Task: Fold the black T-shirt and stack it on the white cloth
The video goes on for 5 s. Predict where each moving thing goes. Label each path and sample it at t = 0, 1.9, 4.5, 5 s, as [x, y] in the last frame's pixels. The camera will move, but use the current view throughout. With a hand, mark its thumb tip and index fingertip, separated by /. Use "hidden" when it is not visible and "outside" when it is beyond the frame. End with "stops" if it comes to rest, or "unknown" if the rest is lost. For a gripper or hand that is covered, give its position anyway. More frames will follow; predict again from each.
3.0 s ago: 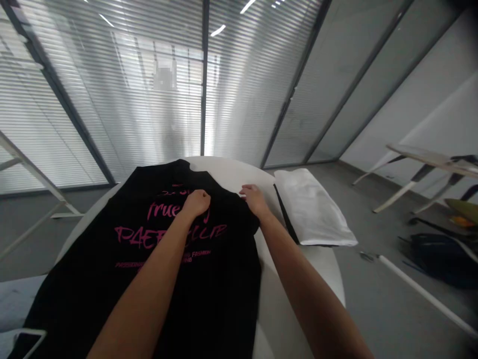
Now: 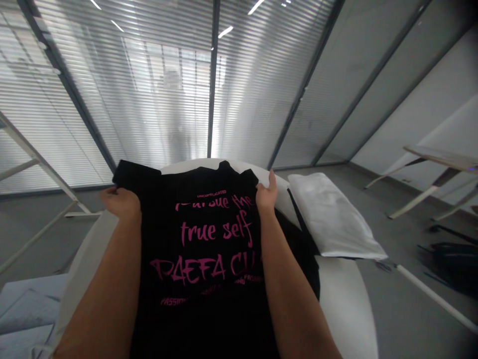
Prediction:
right hand: [259, 184]/[266, 170] [237, 197]/[244, 188] stops

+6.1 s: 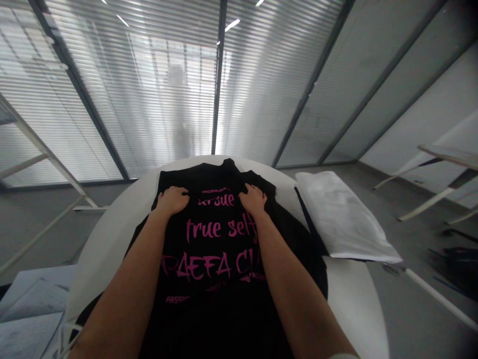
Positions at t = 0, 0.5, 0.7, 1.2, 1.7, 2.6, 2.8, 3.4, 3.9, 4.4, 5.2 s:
left hand: [185, 197]/[188, 193] [196, 196]/[194, 188] [196, 196]/[195, 188] unknown
right hand: [243, 193]/[245, 184] [267, 194]/[273, 186] [260, 192]/[261, 191] [295, 174]/[294, 171] [300, 171]/[298, 167] [252, 194]/[245, 193] [259, 193]/[256, 189] [263, 202]/[252, 190] [253, 190]/[256, 184] [245, 192]/[250, 185] [250, 192]/[251, 185]

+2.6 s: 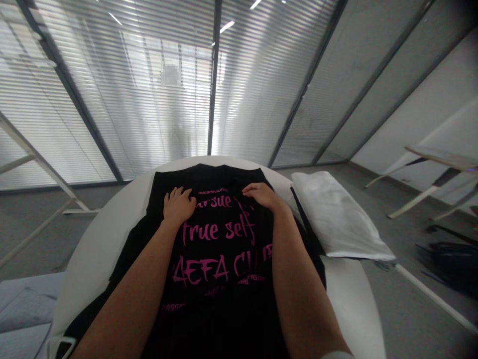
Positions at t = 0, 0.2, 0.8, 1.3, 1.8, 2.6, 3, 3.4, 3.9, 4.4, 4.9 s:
left hand: [193, 197]/[191, 189] [193, 197]/[191, 189] [193, 197]/[191, 189] [193, 197]/[191, 189] [192, 197]/[191, 189] [197, 198]/[195, 189] [198, 197]/[195, 186] [198, 196]/[194, 186] [198, 195]/[195, 186] [198, 193]/[197, 186] [212, 177]/[215, 172]
right hand: [248, 194]/[242, 193] [256, 193]/[252, 189] [260, 202]/[249, 190] [249, 190]/[253, 184] [242, 192]/[247, 185] [247, 192]/[248, 185] [248, 194]/[253, 188] [259, 190]/[262, 187] [261, 196]/[265, 191] unknown

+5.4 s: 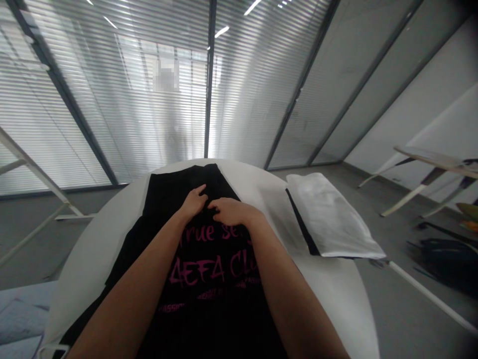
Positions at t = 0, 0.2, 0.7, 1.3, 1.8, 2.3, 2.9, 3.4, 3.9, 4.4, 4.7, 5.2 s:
black T-shirt with pink lettering: [203, 264] [203, 265] [201, 265] [196, 267] [179, 266] [185, 260] [189, 259] [204, 251] [207, 257] [206, 247] [212, 235] [216, 232]
left hand: [208, 197]/[206, 185] [204, 195]/[202, 180] [196, 196]/[190, 176] [189, 194]/[184, 174] [157, 184]/[159, 165] [153, 193]/[151, 177] [161, 189]/[164, 182] [175, 183]/[172, 174] [185, 216]/[183, 203] [189, 198]/[191, 187] [193, 192]/[184, 180] [191, 244]/[198, 223]
right hand: [216, 216]/[211, 216] [218, 218]/[219, 218] [207, 226]/[206, 223] [207, 235]/[208, 234] [166, 244]/[157, 229] [208, 210]/[201, 202] [226, 221]/[218, 218] [242, 203]/[235, 199] [243, 200]/[244, 199] [234, 199]/[229, 194] [239, 193]/[244, 186] [235, 239]/[244, 216]

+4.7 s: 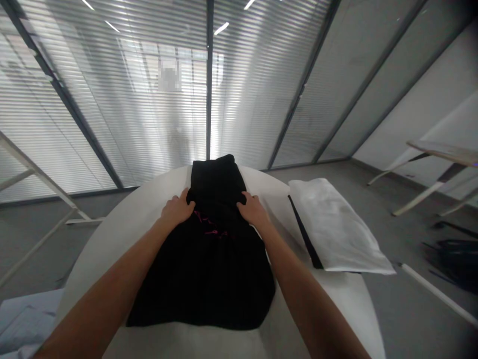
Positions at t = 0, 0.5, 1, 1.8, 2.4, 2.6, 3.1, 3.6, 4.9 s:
black T-shirt with pink lettering: [213, 244] [216, 244] [218, 241] [215, 246] [214, 244] [213, 250] [204, 255] [204, 255] [204, 250]
left hand: [193, 200]/[184, 188] [189, 258]/[197, 234] [189, 251]/[191, 226] [180, 255]/[176, 235] [164, 249]/[154, 242] [194, 242]/[198, 255] [210, 271]/[211, 235] [175, 259]/[179, 230] [163, 263]/[180, 235]
right hand: [240, 201]/[245, 193] [234, 252]/[244, 226] [263, 248]/[257, 228] [255, 248]/[257, 243] [261, 261]/[257, 241] [257, 258]/[257, 238] [232, 290]/[222, 260] [232, 301]/[218, 266] [231, 331]/[203, 314]

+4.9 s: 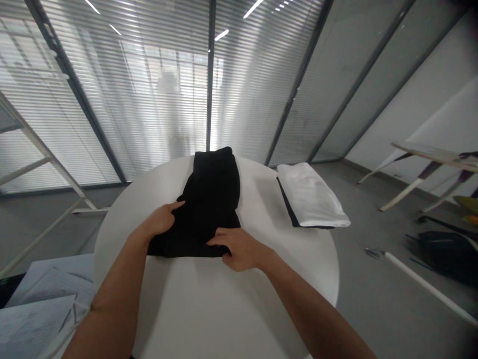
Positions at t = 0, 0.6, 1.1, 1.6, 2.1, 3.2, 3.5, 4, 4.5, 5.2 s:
black T-shirt with pink lettering: [207, 207] [207, 207] [209, 210] [211, 212] [211, 213] [211, 213] [211, 216] [213, 215] [214, 234] [216, 250]
left hand: [175, 217]/[187, 201] [180, 208]/[182, 195] [182, 214]/[173, 211] [189, 220]/[188, 205] [190, 214]/[199, 200] [175, 217]/[176, 202] [185, 238]/[181, 208] [186, 245]/[196, 203] [189, 217]/[191, 221] [189, 207]/[181, 217]
right hand: [227, 255]/[207, 246] [225, 253]/[210, 245] [220, 252]/[210, 245] [247, 259]/[222, 249] [241, 255]/[225, 257] [238, 257]/[221, 256] [231, 240]/[228, 242] [234, 235]/[233, 219] [248, 231]/[248, 233] [247, 222]/[248, 216]

